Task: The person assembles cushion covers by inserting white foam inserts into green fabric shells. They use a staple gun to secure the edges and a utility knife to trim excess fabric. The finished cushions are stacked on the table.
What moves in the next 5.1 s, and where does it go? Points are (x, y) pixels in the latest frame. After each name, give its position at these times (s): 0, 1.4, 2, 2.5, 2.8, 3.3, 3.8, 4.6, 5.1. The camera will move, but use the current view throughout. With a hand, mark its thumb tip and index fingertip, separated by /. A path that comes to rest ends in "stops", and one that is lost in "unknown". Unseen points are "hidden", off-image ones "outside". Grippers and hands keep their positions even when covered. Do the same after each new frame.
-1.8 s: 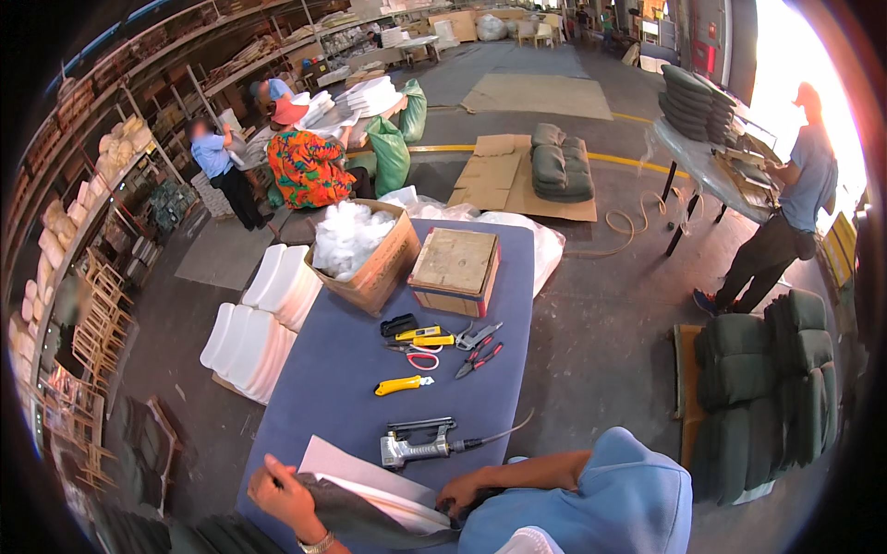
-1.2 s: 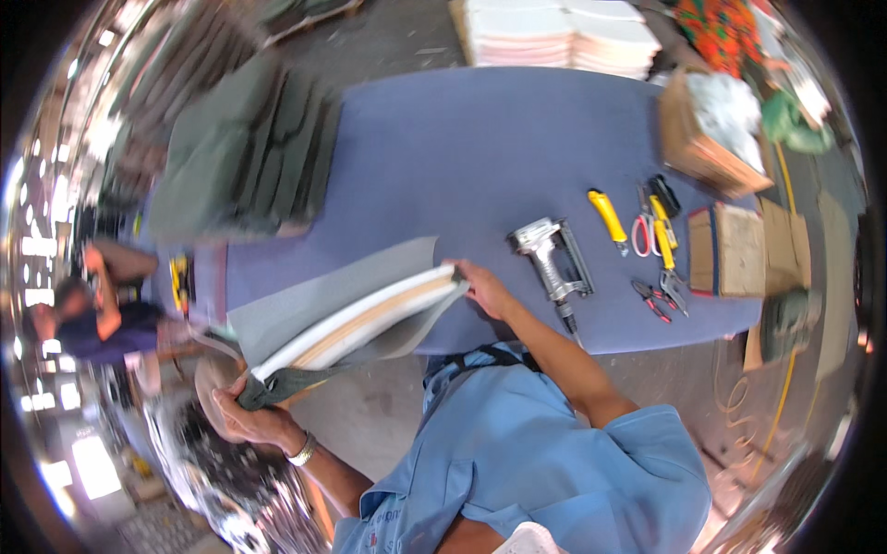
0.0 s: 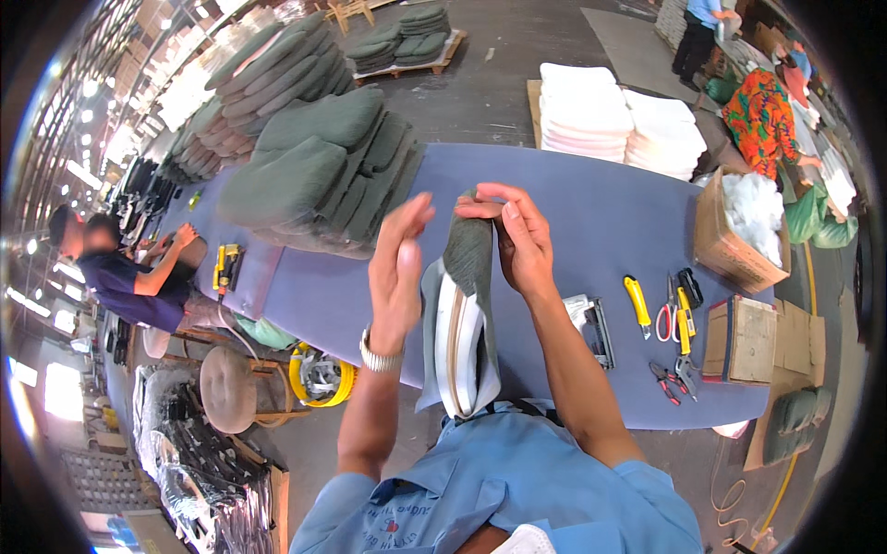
green fabric cushion with white foam insert: (462, 312) (487, 328) (461, 325) (470, 292) (492, 319) (503, 316) (496, 291) (518, 274) (515, 265)
left hand: (411, 239)/(420, 197) (539, 241)/(539, 237) (476, 241)/(465, 193) (439, 305)/(445, 320) (471, 296)/(477, 304) (480, 298)/(482, 314) (489, 230)/(479, 210) (517, 206)/(516, 208) (515, 216)/(518, 218)
right hand: (508, 204)/(481, 186) (537, 272)/(513, 252) (496, 299)/(494, 301) (509, 257)/(513, 273) (528, 249)/(525, 265) (517, 268)/(513, 269) (504, 227)/(521, 236) (532, 210)/(539, 224) (517, 224)/(527, 230)

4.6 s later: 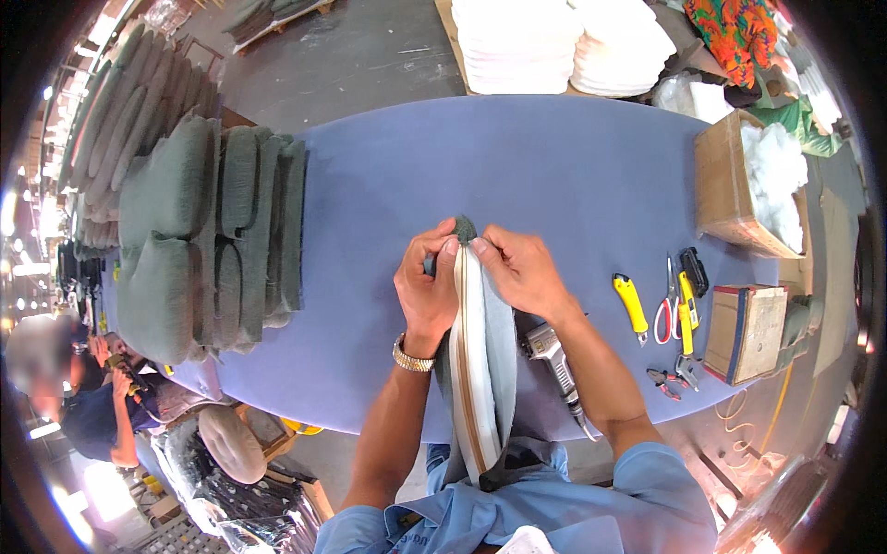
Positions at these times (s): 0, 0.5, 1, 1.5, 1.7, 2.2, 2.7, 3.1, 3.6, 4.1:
green fabric cushion with white foam insert: (474, 357) (467, 354) (470, 350) (484, 337) (484, 336) (478, 337) (484, 341) (469, 337) (471, 338) (478, 331)
left hand: (452, 241)/(451, 243) (453, 257)/(458, 259) (480, 210)/(498, 229) (482, 207)/(515, 211) (478, 223)/(502, 207) (475, 255)/(479, 217) (482, 239)/(481, 217) (469, 238)/(471, 228) (489, 190)/(502, 203) (485, 210)/(501, 215)
right hand: (477, 244)/(491, 258) (457, 283)/(476, 288) (485, 264)/(505, 281) (515, 263)/(504, 224) (517, 255)/(505, 222) (504, 220)/(509, 213) (500, 218)/(504, 215) (491, 229)/(490, 226) (488, 254)/(501, 237) (495, 233)/(510, 254)

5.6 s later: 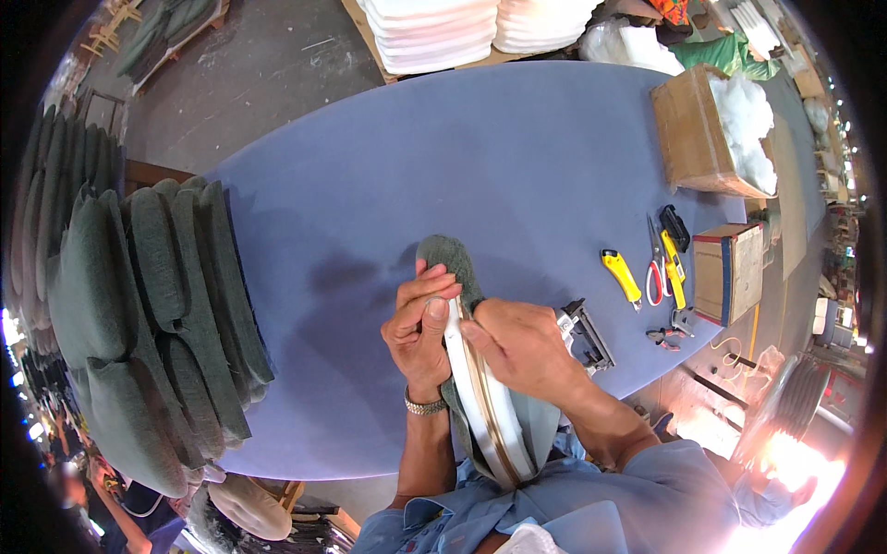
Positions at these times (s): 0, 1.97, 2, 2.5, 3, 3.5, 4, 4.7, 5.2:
green fabric cushion with white foam insert: (480, 371) (457, 373) (465, 369) (469, 370) (468, 371) (397, 442) outside (493, 548) (440, 535)
silver pneumatic staple gun: (582, 339) (490, 294) (489, 293) (490, 290) (486, 289) (568, 314) (540, 358) stops
left hand: (442, 298)/(455, 285) (387, 209)/(429, 214) (389, 183)/(432, 192) (427, 217)/(466, 240) (415, 210)/(460, 230) (186, 270)/(327, 226) outside outside outside
right hand: (465, 331)/(486, 334) (511, 352)/(448, 254) (509, 350)/(445, 254) (499, 349)/(451, 250) (491, 331)/(449, 241) (553, 336)/(551, 289) (640, 464)/(625, 438) outside/(485, 512) (468, 552)/(437, 497)

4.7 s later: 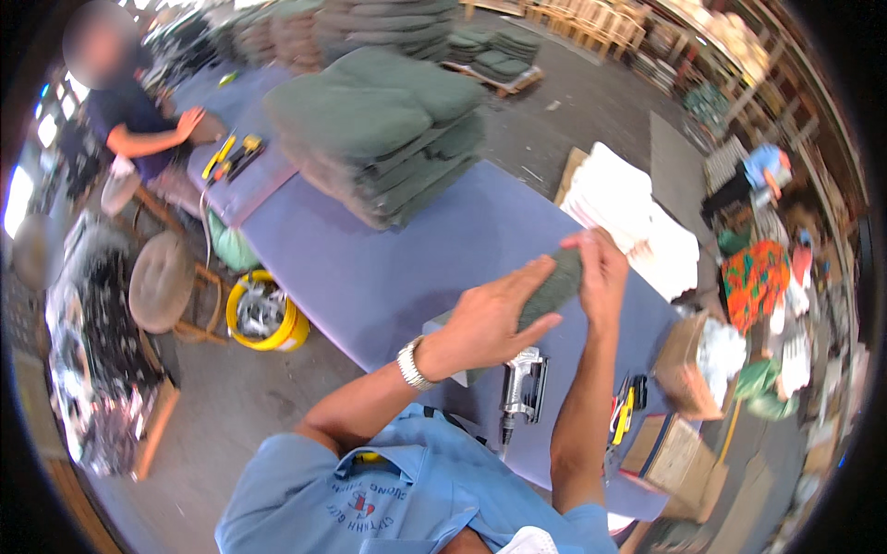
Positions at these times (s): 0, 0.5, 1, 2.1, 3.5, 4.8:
green fabric cushion with white foam insert: (516, 316) (490, 293) (468, 294) (471, 311) (509, 322) (531, 306)
left hand: (551, 321)/(547, 262) (510, 301)/(518, 241) (446, 315)/(471, 253) (41, 327)/(26, 312) unknown
right hand: (585, 235)/(569, 247) (579, 224)/(555, 236) (572, 237)/(555, 244) (567, 261)/(542, 271) (577, 259)/(553, 264) (596, 247)/(549, 264)

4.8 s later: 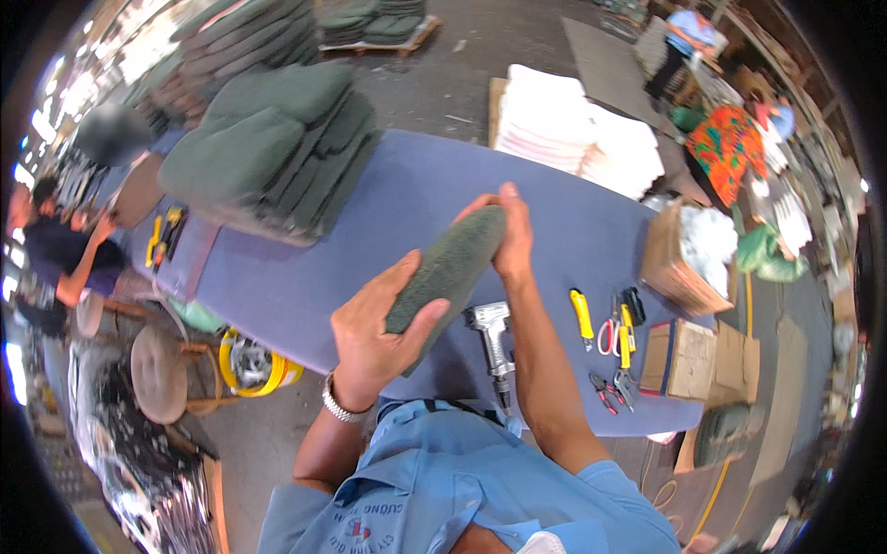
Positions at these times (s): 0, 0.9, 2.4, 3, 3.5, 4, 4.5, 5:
green fabric cushion with white foam insert: (446, 280) (344, 383) (353, 289) (340, 293) (346, 292) (358, 304) (426, 314) (437, 318)
left hand: (441, 305)/(411, 263) (311, 444)/(268, 408) (313, 202)/(334, 216) (283, 200)/(310, 210) (287, 208)/(314, 219) (332, 238)/(328, 259) (400, 364)/(357, 347) (421, 386)/(392, 357)
right hand: (504, 183)/(461, 221) (438, 297)/(424, 312) (395, 323)/(389, 275) (373, 309)/(380, 293) (386, 292)/(393, 292) (425, 262)/(421, 274) (369, 323)/(381, 316) (427, 366)/(427, 357)

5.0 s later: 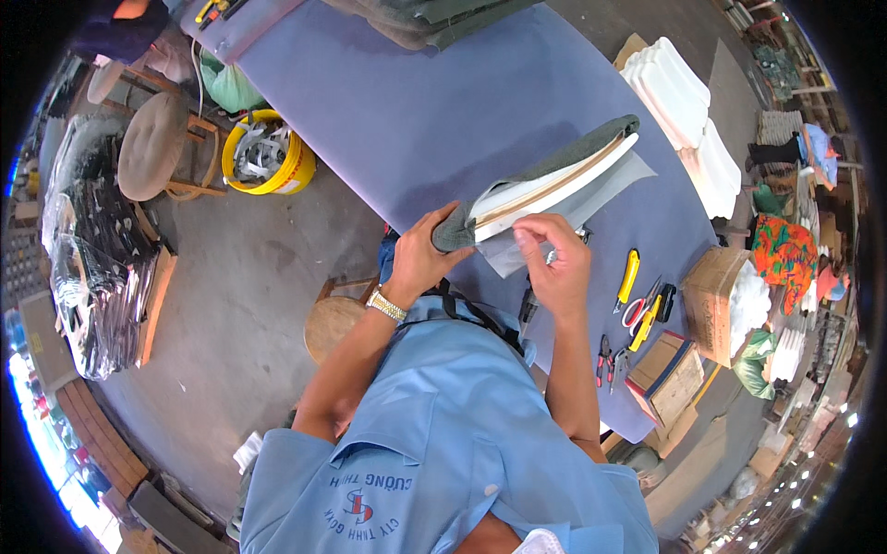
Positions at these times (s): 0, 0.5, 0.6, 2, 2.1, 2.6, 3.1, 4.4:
green fabric cushion with white foam insert: (543, 191) (546, 195) (545, 195) (557, 201) (562, 204) (560, 208) (548, 209) (555, 212)
yellow utility knife: (628, 277) (628, 277) (628, 277) (640, 312) (633, 340) (584, 332) (545, 306) (500, 242)
left hand: (469, 252)/(456, 204) (478, 259)/(461, 211) (477, 257)/(462, 211) (470, 224)/(453, 225) (472, 227)/(457, 226) (464, 235)/(499, 230) (459, 236)/(478, 235) (459, 230)/(465, 227)
right hand: (514, 234)/(519, 225) (475, 237)/(483, 235) (475, 240)/(482, 240) (620, 309)/(627, 315) (615, 326)/(619, 331) (561, 302)/(575, 306) (534, 272)/(526, 280) (485, 251)/(497, 247)

